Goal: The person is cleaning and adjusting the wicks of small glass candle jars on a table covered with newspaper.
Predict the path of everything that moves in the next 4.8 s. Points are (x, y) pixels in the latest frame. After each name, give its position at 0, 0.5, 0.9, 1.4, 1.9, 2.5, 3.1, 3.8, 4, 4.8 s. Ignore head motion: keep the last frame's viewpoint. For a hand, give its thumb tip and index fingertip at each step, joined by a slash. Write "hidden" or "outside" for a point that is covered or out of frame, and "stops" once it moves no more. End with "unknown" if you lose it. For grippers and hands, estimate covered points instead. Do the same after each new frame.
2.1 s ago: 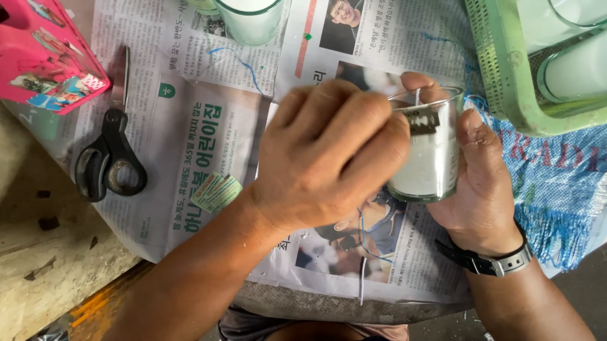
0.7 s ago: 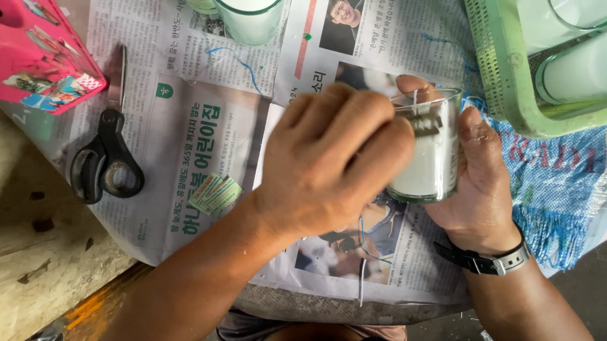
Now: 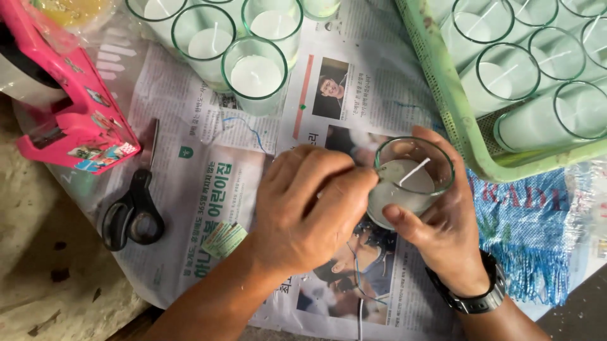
glass candle jar: (408, 182) (425, 174) (424, 176) (413, 170) (416, 176) (433, 173) (435, 174) (431, 175) (435, 172) (426, 178)
razor blade: (393, 187) (401, 189) (413, 201) (403, 191) (411, 206) (409, 202) (393, 177) (398, 187) (406, 196) (392, 191)
left hand: (368, 168)/(367, 179) (380, 196)/(382, 194) (394, 206)/(390, 203) (382, 191)/(385, 193) (385, 199)/(391, 205) (387, 190)/(389, 191) (366, 170)/(372, 183) (368, 178)/(378, 189) (374, 180)/(381, 192) (368, 176)/(367, 187)
right hand: (389, 210)/(419, 131) (395, 212)/(445, 129) (401, 217)/(450, 135) (394, 215)/(431, 139) (396, 220)/(441, 142) (405, 216)/(465, 139) (402, 205)/(464, 140) (397, 188)/(463, 139) (405, 197)/(465, 137) (395, 184)/(450, 145)

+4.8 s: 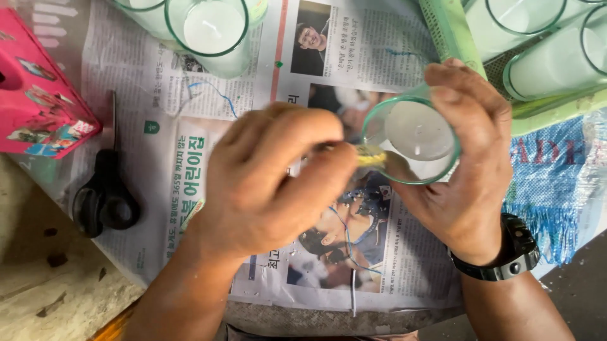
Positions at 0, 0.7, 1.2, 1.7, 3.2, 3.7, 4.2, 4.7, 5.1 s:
glass candle jar: (414, 137) (398, 184) (400, 175) (394, 177) (393, 172) stops
razor blade: (369, 156) (374, 219) (357, 203) (368, 218) (368, 221) (355, 210) (357, 210) (360, 210) (353, 203)
left hand: (338, 140)/(339, 153) (375, 236)/(360, 228) (342, 210)/(345, 214) (353, 225)/(350, 223) (351, 230)/(354, 229) (344, 215)/(342, 212) (349, 214)/(345, 218) (351, 219)/(346, 215) (339, 212)/(342, 209)
right hand: (378, 147)/(442, 92) (386, 179)/(375, 161) (382, 167)/(370, 163) (377, 174)/(367, 165) (374, 172)/(360, 167) (373, 170)/(359, 165) (371, 172)/(356, 168) (379, 174)/(358, 166) (375, 170)/(360, 164)

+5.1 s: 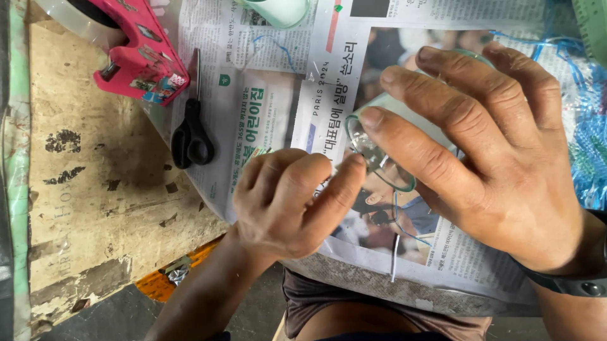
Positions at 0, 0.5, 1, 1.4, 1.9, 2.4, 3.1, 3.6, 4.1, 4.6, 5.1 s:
glass candle jar: (412, 121) (409, 122) (410, 122) (407, 121) (405, 121) (404, 124) (399, 126) (393, 133) (387, 135) stops
razor blade: (371, 157) (372, 160) (379, 164) (367, 151) (365, 153) (365, 155) (374, 174) (358, 155) (353, 155) (350, 163) (355, 167)
left hand: (355, 166)/(358, 163) (349, 167)/(356, 162) (354, 173)/(359, 161) (353, 164)/(353, 156) (357, 170)/(352, 155) (345, 167)/(353, 159) (352, 180)/(357, 172) (329, 163)/(348, 157) (338, 161)/(345, 155) (329, 168)/(343, 162) (335, 165)/(344, 161)
right hand: (397, 121)/(373, 112) (399, 129)/(372, 113) (396, 126)/(371, 111) (396, 126)/(371, 113) (393, 125)/(369, 113) (392, 129)/(367, 116) (390, 145)/(364, 116) (391, 132)/(365, 115) (362, 158)/(362, 115) (368, 155)/(361, 115) (369, 150)/(359, 117)

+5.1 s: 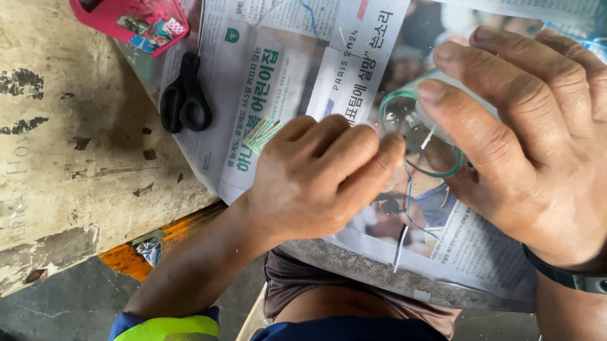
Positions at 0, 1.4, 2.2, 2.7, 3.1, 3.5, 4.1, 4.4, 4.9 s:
glass candle jar: (451, 112) (435, 123) (432, 129) (429, 127) (428, 126) (429, 128) (431, 134) (436, 137) (431, 137)
left hand: (385, 140)/(393, 136) (382, 131)/(381, 139) (384, 140)/(388, 150) (363, 133)/(369, 154) (365, 136)/(372, 149) (387, 144)/(377, 146) (385, 136)/(361, 152) (384, 139)/(367, 160) (372, 139)/(361, 164)
right hand: (425, 126)/(427, 85) (406, 142)/(426, 86) (412, 157)/(429, 93) (406, 143)/(421, 93) (402, 144)/(417, 91) (402, 142)/(416, 84) (439, 152)/(434, 85) (440, 151)/(430, 91) (437, 147)/(427, 90)

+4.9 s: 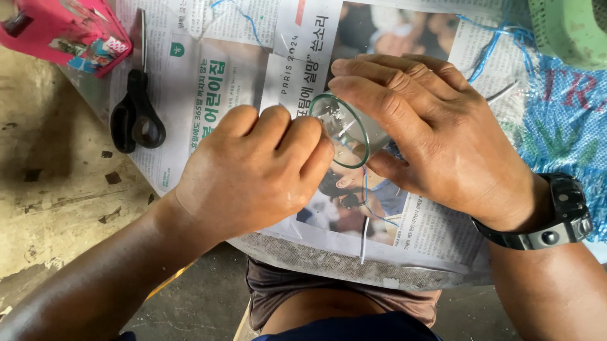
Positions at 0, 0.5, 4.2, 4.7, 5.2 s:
glass candle jar: (353, 128) (352, 126) outside outside outside
right hand: (362, 137)/(341, 85) (359, 141)/(344, 83) outside outside outside

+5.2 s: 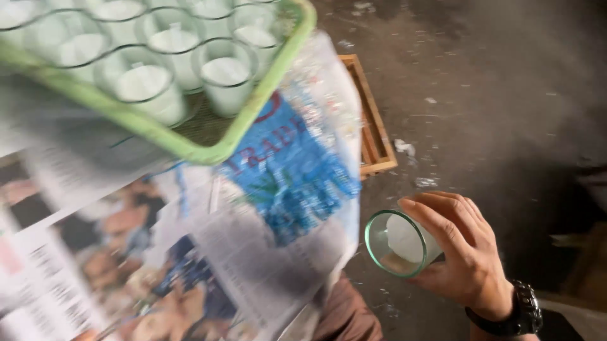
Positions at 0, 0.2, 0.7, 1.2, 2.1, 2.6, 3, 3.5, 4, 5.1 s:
glass candle jar: (403, 242) (316, 275) outside outside (256, 291) (279, 275) (267, 267) (256, 316) (259, 298) (252, 299)
razor blade: hidden hidden outside outside outside (114, 331) outside outside outside (248, 323)
right hand: (391, 258)/(407, 204) (305, 301)/(307, 232) outside/(173, 316) outside/(176, 319) (263, 332)/(232, 260) (291, 338)/(266, 234) (281, 306)/(253, 233) outside/(246, 269) (257, 333)/(244, 268) (263, 324)/(246, 296)

